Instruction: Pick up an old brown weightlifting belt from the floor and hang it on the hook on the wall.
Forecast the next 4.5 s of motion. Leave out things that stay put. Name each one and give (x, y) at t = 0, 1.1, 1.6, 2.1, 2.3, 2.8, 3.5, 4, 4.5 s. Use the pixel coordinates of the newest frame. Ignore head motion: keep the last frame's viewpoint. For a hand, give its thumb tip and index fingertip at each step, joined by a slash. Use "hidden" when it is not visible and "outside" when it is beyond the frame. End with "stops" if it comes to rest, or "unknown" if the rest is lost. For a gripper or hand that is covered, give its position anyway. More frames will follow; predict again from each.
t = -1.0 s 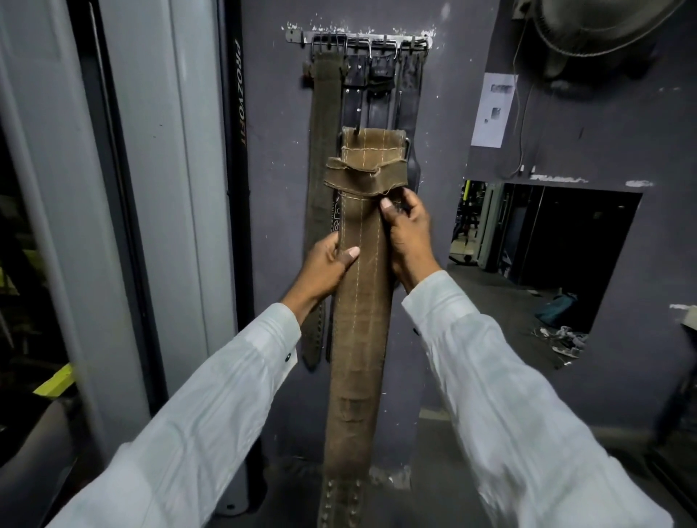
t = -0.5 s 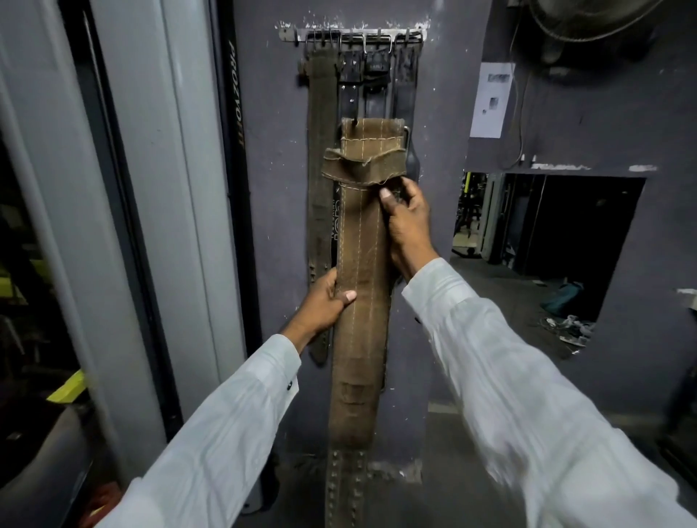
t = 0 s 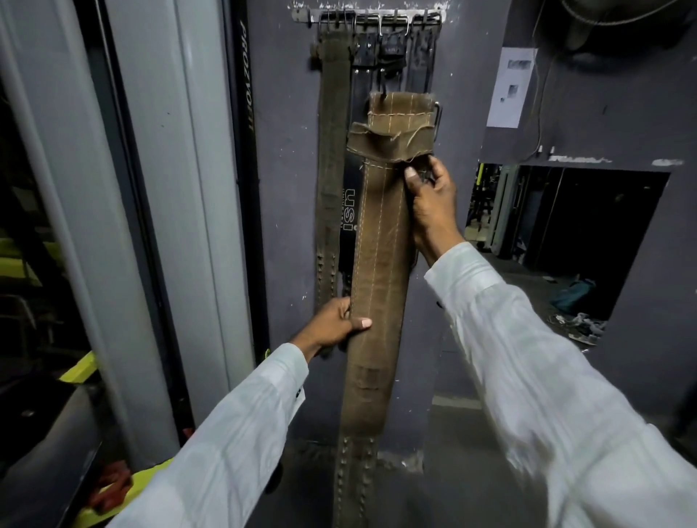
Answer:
brown leather weightlifting belt: (378, 294) (379, 342) (378, 331) (345, 271) (332, 245) (315, 200) (309, 153) (306, 151) (306, 163)
left hand: (370, 321)/(372, 312) (384, 220)/(368, 219) (377, 204)/(373, 212) (334, 166)/(317, 167) (318, 153)/(308, 144) (307, 100)/(297, 89) (301, 23)/(300, 25) (299, 38)/(305, 42) (307, 127)/(294, 109)
right hand: (404, 175)/(413, 158) (398, 208)/(398, 207) (388, 209)/(410, 205) (349, 173)/(359, 167) (339, 153)/(348, 146) (323, 101)/(334, 85) (320, 25)/(321, 26) (319, 45)/(319, 43) (319, 126)/(321, 123)

